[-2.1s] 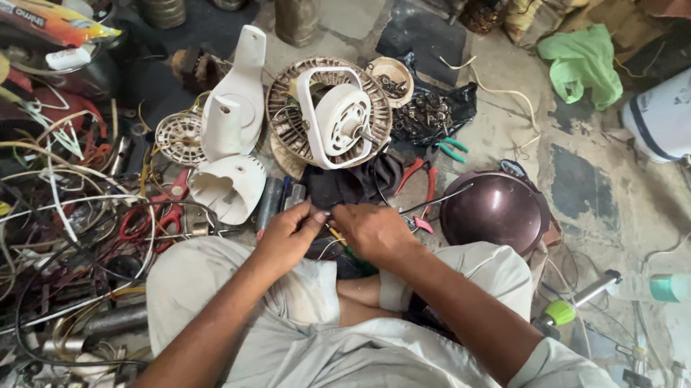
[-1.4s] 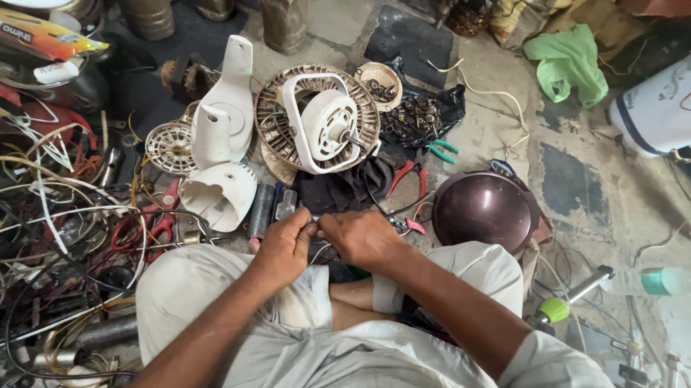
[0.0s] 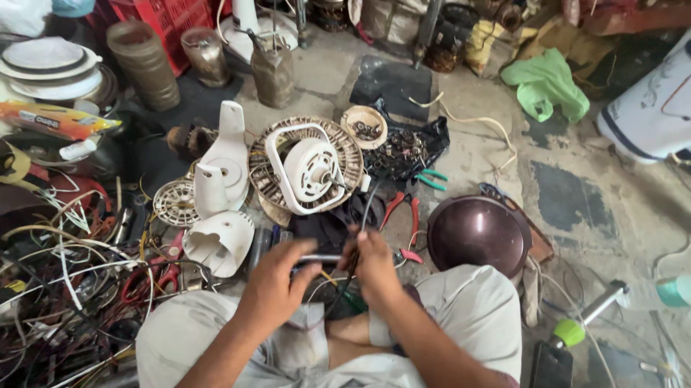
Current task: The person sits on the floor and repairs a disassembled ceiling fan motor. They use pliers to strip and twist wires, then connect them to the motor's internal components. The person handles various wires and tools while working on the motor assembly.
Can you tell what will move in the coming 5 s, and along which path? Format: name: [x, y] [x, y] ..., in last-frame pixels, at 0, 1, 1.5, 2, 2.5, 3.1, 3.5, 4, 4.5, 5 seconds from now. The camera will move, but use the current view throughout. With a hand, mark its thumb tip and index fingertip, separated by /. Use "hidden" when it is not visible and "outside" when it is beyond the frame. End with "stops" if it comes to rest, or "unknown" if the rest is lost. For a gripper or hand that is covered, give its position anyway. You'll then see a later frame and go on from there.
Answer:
black cable with coloured inner wires: [356, 246] [374, 207] [371, 212] [363, 210] [359, 216] [384, 243] [393, 233] [390, 236] [349, 240] [345, 223]
left hand: [316, 264]/[311, 245] [368, 210]/[369, 200] [372, 214]/[375, 205] [359, 177]/[360, 182] [328, 104]/[342, 104] [373, 257]/[376, 262] [372, 254]/[369, 252] [370, 255]/[367, 256] [351, 241]/[354, 242] [335, 231]/[336, 218]
right hand: [363, 234]/[352, 232] [387, 212]/[382, 201] [377, 216]/[382, 210] [381, 219]/[371, 206] [374, 245]/[356, 253] [409, 202]/[396, 213] [413, 202]/[403, 219] [413, 212]/[402, 232] [365, 248]/[361, 232] [354, 229]/[351, 216]

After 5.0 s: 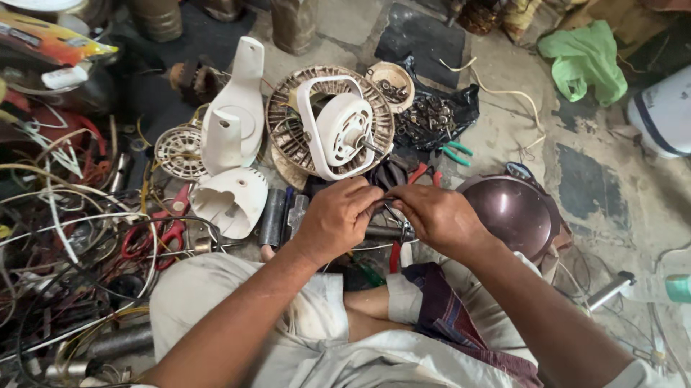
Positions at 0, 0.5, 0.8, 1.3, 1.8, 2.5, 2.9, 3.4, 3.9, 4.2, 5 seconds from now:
black cable with coloured inner wires: [387, 199] [372, 195] [366, 196] [360, 201] [370, 208] [365, 205] [361, 204] [365, 209] [361, 198] [347, 176] [395, 187]
left hand: [375, 207]/[379, 193] [364, 199]/[366, 190] [357, 205]/[356, 196] [353, 212]/[349, 209] [363, 207]/[363, 210] [357, 207]/[358, 204] [355, 204]/[354, 203] [353, 209]/[351, 209] [346, 192]/[344, 193] [337, 180]/[325, 152] [387, 192]/[387, 160]
right hand: [395, 207]/[393, 192] [377, 206]/[378, 199] [382, 203]/[377, 186] [377, 212]/[374, 204] [377, 216]/[373, 204] [375, 212]/[381, 213] [369, 214]/[372, 210] [376, 213]/[369, 222] [373, 207]/[374, 200] [407, 183]/[407, 173] [419, 177]/[415, 163]

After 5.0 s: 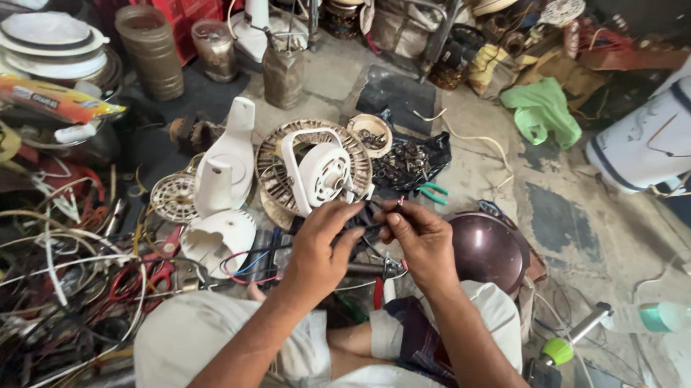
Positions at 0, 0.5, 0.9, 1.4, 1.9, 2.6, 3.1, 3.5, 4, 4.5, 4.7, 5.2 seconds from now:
black cable with coloured inner wires: [369, 226] [358, 231] [350, 238] [311, 231] [309, 209] [313, 218] [315, 218] [316, 216] [319, 216] [322, 216] stops
red-handled wire stripper: [389, 269] [389, 269] [389, 269] [381, 276] [402, 266] [328, 237] [329, 238] [331, 237] [332, 236] [334, 234] [338, 231] [348, 228]
left hand: [360, 231]/[359, 203] [380, 231]/[376, 224] [368, 233]/[366, 229] [291, 187]/[292, 182] [301, 203]/[309, 202] [313, 210]/[314, 206] [310, 209]/[316, 207] [312, 208]/[318, 206] [314, 210]/[318, 206] [319, 213]/[320, 209] [323, 214]/[323, 211] [326, 216]/[326, 214]
right hand: [391, 217]/[387, 205] [380, 233]/[384, 223] [373, 236]/[377, 225] [371, 302]/[404, 254] [386, 276]/[419, 252] [325, 257]/[353, 198] [324, 256]/[345, 211] [327, 258]/[345, 215] [328, 255]/[349, 202] [333, 253]/[355, 199] [339, 249]/[359, 198] [351, 250]/[364, 201]

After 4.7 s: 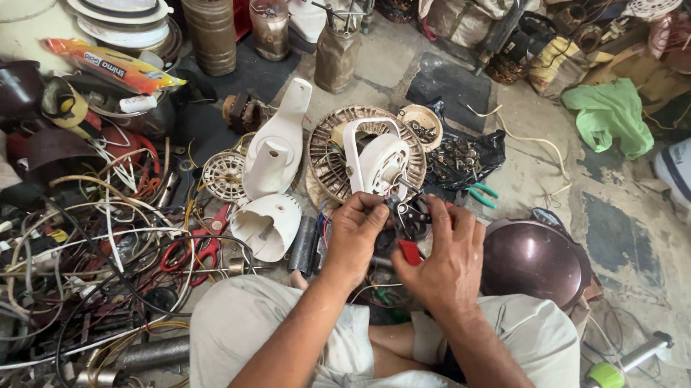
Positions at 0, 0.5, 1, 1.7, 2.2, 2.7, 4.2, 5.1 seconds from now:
black cable with coloured inner wires: [385, 209] [387, 209] [391, 217] [393, 210] [395, 210] [398, 221] [400, 227] [406, 230]
red-handled wire stripper: [409, 228] [418, 227] [429, 229] [439, 253] [434, 224] [462, 210] [441, 222] [450, 214]
left hand: [384, 208]/[384, 205] [386, 210]/[386, 208] [388, 216]/[393, 215] [391, 215]/[397, 205] [391, 215]/[401, 202] [412, 224]/[406, 213] [398, 214]/[401, 219] [412, 232]/[410, 224]
right hand: [401, 246]/[431, 195] [412, 248]/[434, 200] [425, 243]/[441, 202] [425, 272]/[457, 234] [420, 247]/[448, 189] [437, 217]/[447, 194] [419, 235]/[424, 207] [425, 222]/[429, 197]

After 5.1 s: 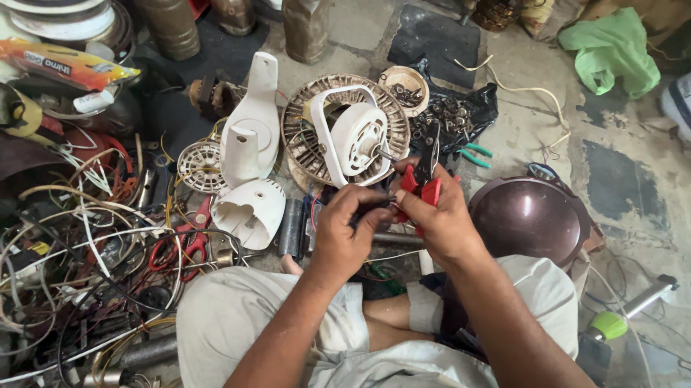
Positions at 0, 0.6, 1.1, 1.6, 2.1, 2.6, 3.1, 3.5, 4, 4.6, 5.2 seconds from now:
black cable with coloured inner wires: [378, 205] [381, 207] [393, 225] [399, 228] [388, 218] [391, 216] [391, 217] [394, 184] [392, 195] [375, 191] [366, 191]
red-handled wire stripper: [422, 183] [413, 189] [422, 204] [424, 205] [431, 235] [439, 246] stops
left hand: [383, 207]/[380, 199] [380, 210]/[381, 211] [397, 232]/[403, 211] [405, 230]/[401, 219] [395, 219]/[391, 214] [397, 223]/[386, 216] [403, 225]/[384, 218] [383, 198]/[383, 189] [391, 205]/[393, 208] [378, 200]/[382, 201] [369, 200]/[373, 202]
right hand: [398, 194]/[401, 166] [395, 202]/[381, 183] [407, 218]/[395, 198] [406, 220]/[401, 198] [412, 243]/[442, 217] [409, 214]/[405, 217] [405, 200]/[402, 215] [439, 172]/[422, 169] [411, 181]/[392, 187] [388, 182]/[372, 174] [376, 174]/[353, 192]

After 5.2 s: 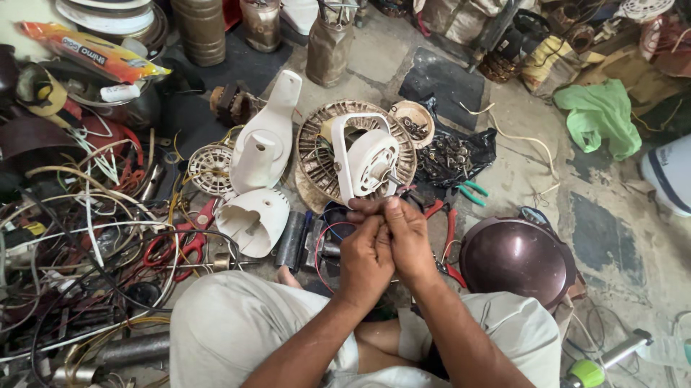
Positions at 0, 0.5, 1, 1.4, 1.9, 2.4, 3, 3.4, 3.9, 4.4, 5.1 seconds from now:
black cable with coloured inner wires: [382, 213] [382, 210] [371, 206] [368, 211] [374, 215] [376, 217] [381, 205] [386, 207] [390, 213] [401, 218] [443, 239]
left hand: [385, 222]/[388, 224] [369, 211]/[365, 197] [362, 198]/[368, 190] [352, 195]/[361, 201] [368, 207]/[372, 215] [371, 211]/[373, 216] [380, 210]/[383, 181] [391, 211]/[391, 188] [387, 197]/[396, 186] [404, 217]/[403, 206] [404, 248]/[401, 239]
right hand: [393, 199]/[369, 213] [400, 205]/[381, 198] [377, 220]/[366, 222] [376, 225]/[365, 227] [376, 220]/[363, 228] [371, 223]/[357, 213] [386, 220]/[374, 221] [389, 219]/[375, 218] [394, 224]/[381, 223] [406, 228]/[389, 230] [544, 224]/[521, 224]

